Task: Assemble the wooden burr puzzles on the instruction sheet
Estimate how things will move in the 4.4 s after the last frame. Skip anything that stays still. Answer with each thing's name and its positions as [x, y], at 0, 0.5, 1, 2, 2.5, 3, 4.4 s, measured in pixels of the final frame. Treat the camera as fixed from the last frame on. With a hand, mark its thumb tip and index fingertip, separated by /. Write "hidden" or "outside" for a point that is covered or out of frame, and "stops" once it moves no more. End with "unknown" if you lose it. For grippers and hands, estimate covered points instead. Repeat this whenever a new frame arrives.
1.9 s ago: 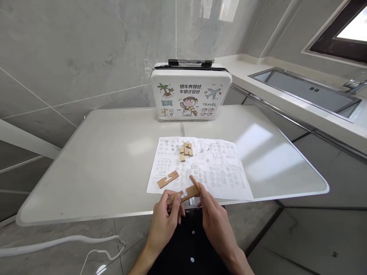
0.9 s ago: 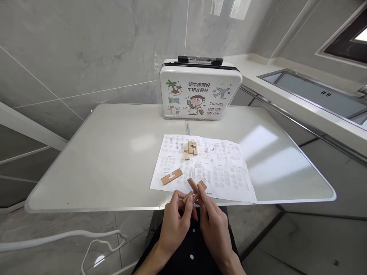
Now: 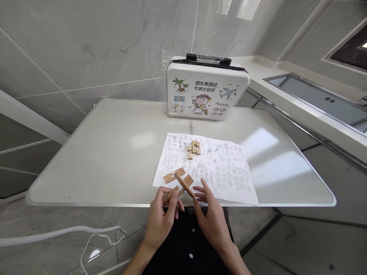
dark notched wooden slat: [181, 189] [163, 192] [166, 189] [181, 193] [183, 199] [190, 199] [246, 152]
dark notched wooden slat: [185, 186] [168, 190] [171, 186] [190, 189] [191, 196] [194, 199] [245, 151]
dark notched wooden slat: [174, 175] [173, 177] [197, 170] [188, 185] [189, 190] [189, 193] [246, 152]
left hand: [179, 193]/[177, 199] [159, 194]/[160, 200] [164, 194]/[165, 196] [175, 199]/[178, 199] [176, 203]/[179, 205] [181, 203]/[184, 203] [163, 170]/[161, 162]
right hand: [196, 199]/[200, 179] [181, 177]/[174, 173] [200, 176]/[196, 176] [194, 194]/[196, 190] [192, 203]/[194, 209] [192, 209]/[188, 209] [242, 155]/[251, 161]

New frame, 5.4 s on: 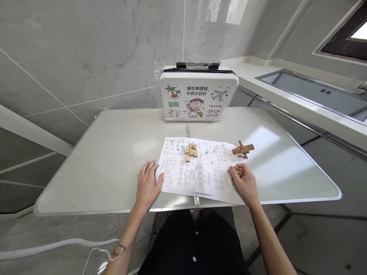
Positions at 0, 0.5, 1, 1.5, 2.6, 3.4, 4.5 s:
pale notched wooden block: [195, 150] [195, 150] [195, 150] [195, 150] [195, 150] [195, 150] [215, 172]
left hand: [162, 174]/[160, 166] [162, 174]/[160, 166] [162, 174]/[160, 166] [162, 174]/[160, 166] [162, 173]/[161, 166] [163, 176]/[163, 166] [190, 168]/[186, 152]
right hand: [230, 166]/[234, 171] [230, 167]/[234, 171] [230, 167]/[234, 171] [230, 166]/[234, 171] [230, 166]/[234, 171] [207, 164]/[210, 165] [212, 183]/[212, 160]

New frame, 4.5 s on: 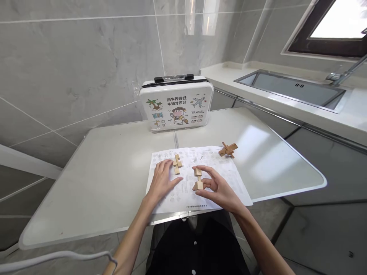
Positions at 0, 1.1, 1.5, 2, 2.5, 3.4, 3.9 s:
pale notched wooden block: [198, 180] [203, 192] [202, 191] [205, 191] [207, 191] [187, 192] [171, 194]
pale notched wooden block: [175, 167] [177, 184] [173, 178] [170, 169] stops
pale notched wooden block: [178, 160] [178, 160] [178, 160] [178, 160] [183, 172] [187, 197] [172, 200]
left hand: [180, 177]/[175, 162] [186, 190]/[179, 171] [181, 184]/[174, 167] [179, 172]/[171, 158] [190, 182]/[181, 159] [196, 213]/[185, 182] [178, 211]/[172, 187]
right hand: [196, 192]/[195, 168] [200, 206]/[199, 181] [199, 203]/[199, 181] [202, 202]/[202, 182] [203, 196]/[208, 176] [194, 193]/[193, 185] [181, 189]/[181, 185]

